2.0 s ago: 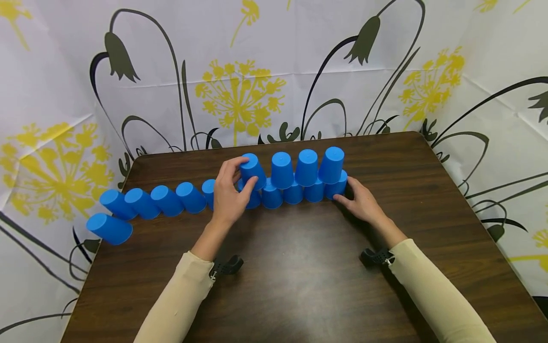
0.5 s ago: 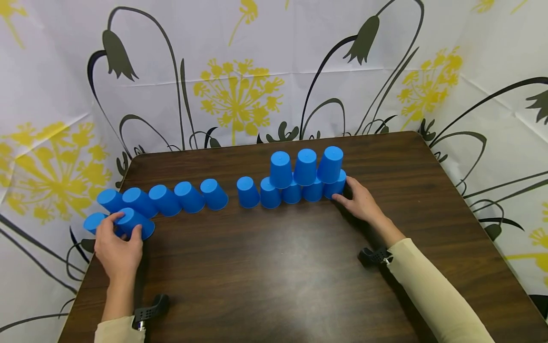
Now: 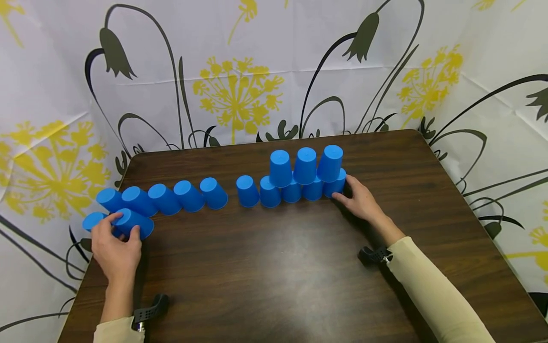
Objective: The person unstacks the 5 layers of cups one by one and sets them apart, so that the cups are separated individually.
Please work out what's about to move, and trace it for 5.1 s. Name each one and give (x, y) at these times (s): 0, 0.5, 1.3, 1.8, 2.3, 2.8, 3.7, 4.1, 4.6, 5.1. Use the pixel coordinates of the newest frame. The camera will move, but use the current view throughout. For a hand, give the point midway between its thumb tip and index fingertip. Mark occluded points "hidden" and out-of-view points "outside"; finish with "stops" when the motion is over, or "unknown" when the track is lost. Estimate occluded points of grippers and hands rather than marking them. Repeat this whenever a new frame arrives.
blue plastic cup: (280, 168) (280, 168) (280, 168) (280, 168) (281, 168) (276, 169) (171, 209) (158, 222) stops
left hand: (120, 217) (115, 210) (244, 186) (274, 168) (274, 167) (269, 168) (162, 205) (148, 216) stops

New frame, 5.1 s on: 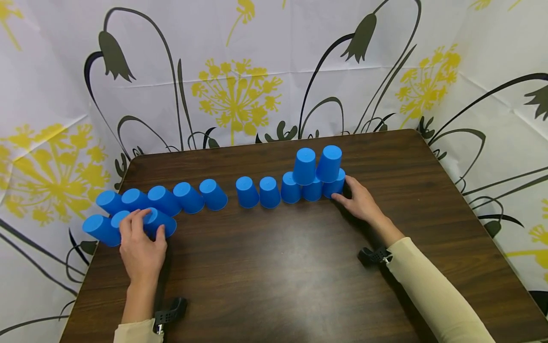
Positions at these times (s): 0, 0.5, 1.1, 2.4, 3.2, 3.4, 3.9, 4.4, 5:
blue plastic cup: (305, 166) (305, 166) (305, 166) (305, 165) (229, 188) (195, 198) (186, 218) (184, 218) (178, 216)
left hand: (148, 217) (163, 208) (262, 195) (300, 164) (222, 185) (189, 195) (178, 214) (177, 215) (174, 212)

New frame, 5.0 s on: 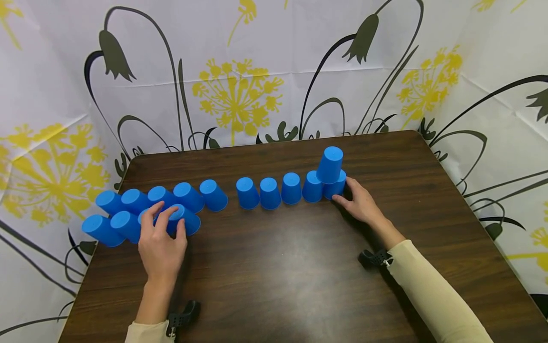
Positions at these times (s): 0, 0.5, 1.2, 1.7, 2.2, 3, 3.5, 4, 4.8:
blue plastic cup: (330, 165) (330, 165) (330, 165) (332, 165) (326, 173) (207, 213) stops
left hand: (174, 212) (243, 203) (327, 168) (327, 166) (318, 173) (201, 211) (202, 212) (201, 213) (235, 194)

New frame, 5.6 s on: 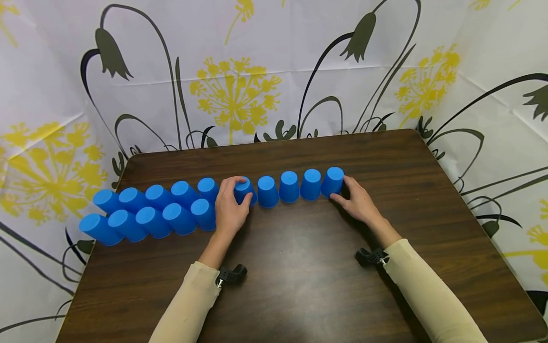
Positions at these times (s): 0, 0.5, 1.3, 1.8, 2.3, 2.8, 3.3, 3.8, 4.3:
blue plastic cup: (245, 191) (242, 209) (106, 260) (94, 255) stops
left hand: (239, 185) (235, 205) (96, 251) (79, 248) (76, 249) (146, 221) (253, 213) (267, 189) (258, 193)

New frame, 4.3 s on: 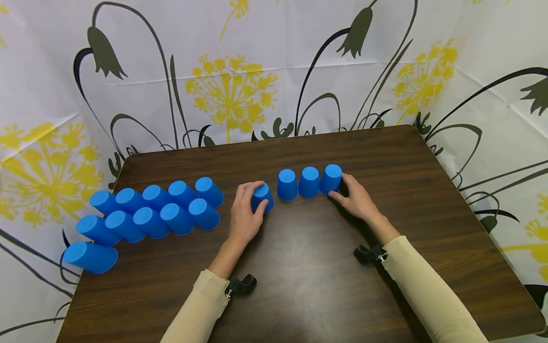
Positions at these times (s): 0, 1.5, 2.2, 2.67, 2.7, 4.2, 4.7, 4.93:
blue plastic cup: (262, 197) (129, 253) (122, 250) stops
blue plastic cup: (288, 185) (288, 185) (288, 185) (288, 185) (288, 185) (249, 224) (162, 251) (154, 248)
left hand: (256, 192) (110, 246) (120, 237) (248, 211) (252, 208) (240, 220) (156, 245) (148, 243)

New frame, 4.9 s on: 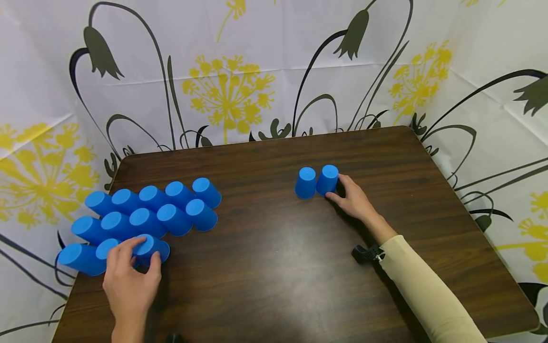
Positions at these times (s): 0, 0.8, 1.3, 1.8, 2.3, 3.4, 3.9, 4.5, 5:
blue plastic cup: (306, 183) (306, 183) (306, 183) (306, 183) (306, 183) (305, 183) (270, 208) (182, 245) (180, 247)
left hand: (145, 244) (143, 243) (142, 243) (168, 235) (266, 206) (299, 180) (263, 204) (176, 241) (172, 242)

